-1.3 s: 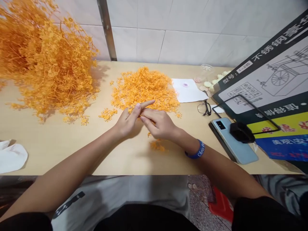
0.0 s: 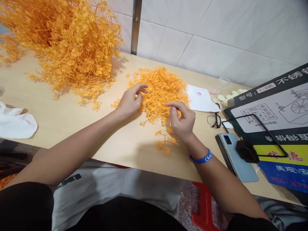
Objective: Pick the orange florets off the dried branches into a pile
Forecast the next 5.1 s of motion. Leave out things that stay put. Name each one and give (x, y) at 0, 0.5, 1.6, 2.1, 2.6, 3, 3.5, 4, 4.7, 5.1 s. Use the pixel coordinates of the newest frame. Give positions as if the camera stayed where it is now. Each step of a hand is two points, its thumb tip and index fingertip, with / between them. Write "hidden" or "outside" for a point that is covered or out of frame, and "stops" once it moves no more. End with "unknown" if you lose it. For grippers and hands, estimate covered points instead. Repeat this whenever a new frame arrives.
small orange floret stem: hidden hidden hidden hidden hidden hidden (167, 104) (158, 111) (164, 108) (163, 109)
left hand: (142, 95)/(148, 88) (141, 93)/(148, 89) (145, 110)/(151, 106) (146, 91)/(142, 94) (146, 93)/(147, 93) (155, 95)/(157, 93) (162, 102)/(166, 104) (160, 92)/(159, 104) (166, 110)/(171, 101) (167, 102)/(169, 107)
right hand: (174, 107)/(164, 108) (151, 122)/(150, 126) (172, 109)/(160, 108) (164, 108)/(160, 102) (159, 111)/(154, 105) (166, 109)/(161, 109) (162, 108)/(163, 108) (154, 118)/(162, 128) (161, 108)/(163, 111) (159, 113)/(163, 119)

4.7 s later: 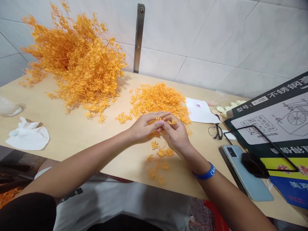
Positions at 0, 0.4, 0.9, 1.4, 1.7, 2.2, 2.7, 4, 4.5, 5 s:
branched orange floret sprig: (158, 160) (158, 160) (158, 160) (158, 160) (158, 160) (158, 160) (158, 160) (158, 160) (158, 160) (156, 123)
small orange floret stem: (164, 121) (163, 123) (164, 121) (159, 118) hidden hidden hidden hidden hidden hidden
left hand: (166, 124)/(171, 115) (166, 117)/(169, 120) (158, 113)/(160, 103) (164, 119)/(169, 115) (168, 123)/(176, 127) (155, 114)/(156, 101) (156, 113)/(159, 106) (42, 212)/(45, 220) (147, 158)/(155, 147) (169, 109)/(167, 111)
right hand: (162, 122)/(163, 124) (160, 126)/(164, 132) (161, 123)/(164, 130) (158, 126)/(158, 132) (157, 126)/(159, 133) (165, 125)/(159, 127) (166, 121)/(164, 115) (159, 129)/(161, 134) (166, 153)/(166, 150) (167, 122)/(166, 126)

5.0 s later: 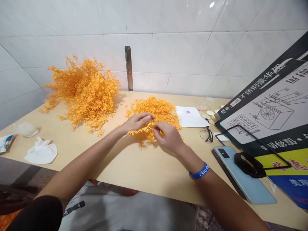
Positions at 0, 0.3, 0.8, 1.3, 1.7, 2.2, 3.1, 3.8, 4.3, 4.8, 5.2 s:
branched orange floret sprig: (146, 131) (160, 129) (155, 132) (149, 127) (149, 131) (146, 131) (162, 116) (141, 166) (147, 129) (151, 125) (151, 128)
left hand: (152, 118)/(154, 120) (148, 123)/(157, 122) (161, 153)/(166, 127) (154, 122)/(158, 128) (148, 115)/(153, 128) (146, 113)/(153, 119) (150, 119)/(151, 122) (127, 108)/(131, 109) (130, 111)/(132, 109) (135, 114)/(142, 119) (142, 119)/(141, 121)
right hand: (154, 130)/(154, 133) (162, 124)/(160, 124) (151, 129)/(154, 138) (145, 137)/(148, 145) (145, 141)/(150, 149) (147, 138)/(153, 149) (161, 123)/(159, 129) (146, 163)/(148, 170) (150, 135)/(148, 137) (154, 128)/(152, 131) (154, 130)/(152, 127)

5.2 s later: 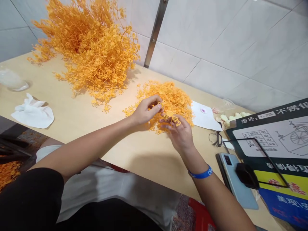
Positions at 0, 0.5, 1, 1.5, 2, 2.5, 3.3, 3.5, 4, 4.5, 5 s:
branched orange floret sprig: (169, 118) (175, 134) (180, 121) (176, 122) (169, 120) (172, 132) (173, 125) (173, 125) (164, 127) (169, 131) (169, 131)
left hand: (165, 105)/(160, 108) (173, 119)/(162, 126) (173, 122)/(177, 104) (171, 119)/(178, 110) (173, 108)/(168, 117) (160, 96)/(162, 100) (167, 109)/(168, 108) (166, 101)/(168, 106) (175, 111)/(177, 116) (181, 119)/(168, 131) (175, 107)/(171, 118)
right hand: (176, 122)/(170, 117) (182, 123)/(164, 128) (173, 120)/(173, 111) (172, 121)/(174, 108) (170, 119)/(167, 124) (170, 122)/(170, 133) (177, 114)/(168, 123) (176, 115)/(168, 123) (164, 123)/(158, 132) (174, 116)/(166, 127) (172, 122)/(169, 136)

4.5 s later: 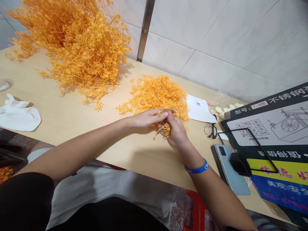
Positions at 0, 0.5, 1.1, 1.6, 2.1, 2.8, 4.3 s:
branched orange floret sprig: (163, 126) (163, 126) (163, 125) (168, 131) (163, 133) (173, 121) (167, 133)
single orange floret: hidden hidden (152, 140) (150, 149) stops
left hand: (174, 114)/(162, 127) (168, 101)/(165, 113) (169, 103)/(167, 110) (159, 95)/(163, 93) (155, 88)/(161, 98) (172, 130)/(175, 95) (163, 96)/(159, 106)
right hand: (168, 111)/(161, 122) (166, 117)/(164, 131) (166, 114)/(165, 128) (170, 115)/(171, 130) (161, 124)/(160, 136) (183, 107)/(168, 109) (163, 123)/(162, 137)

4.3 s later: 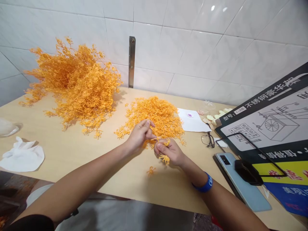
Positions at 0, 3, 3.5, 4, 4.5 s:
branched orange floret sprig: (163, 152) hidden hidden (166, 142) (166, 142)
left hand: (153, 119)/(153, 127) (153, 125)/(155, 123) (153, 124)/(155, 123) (154, 126)/(156, 125) (155, 123)/(152, 123)

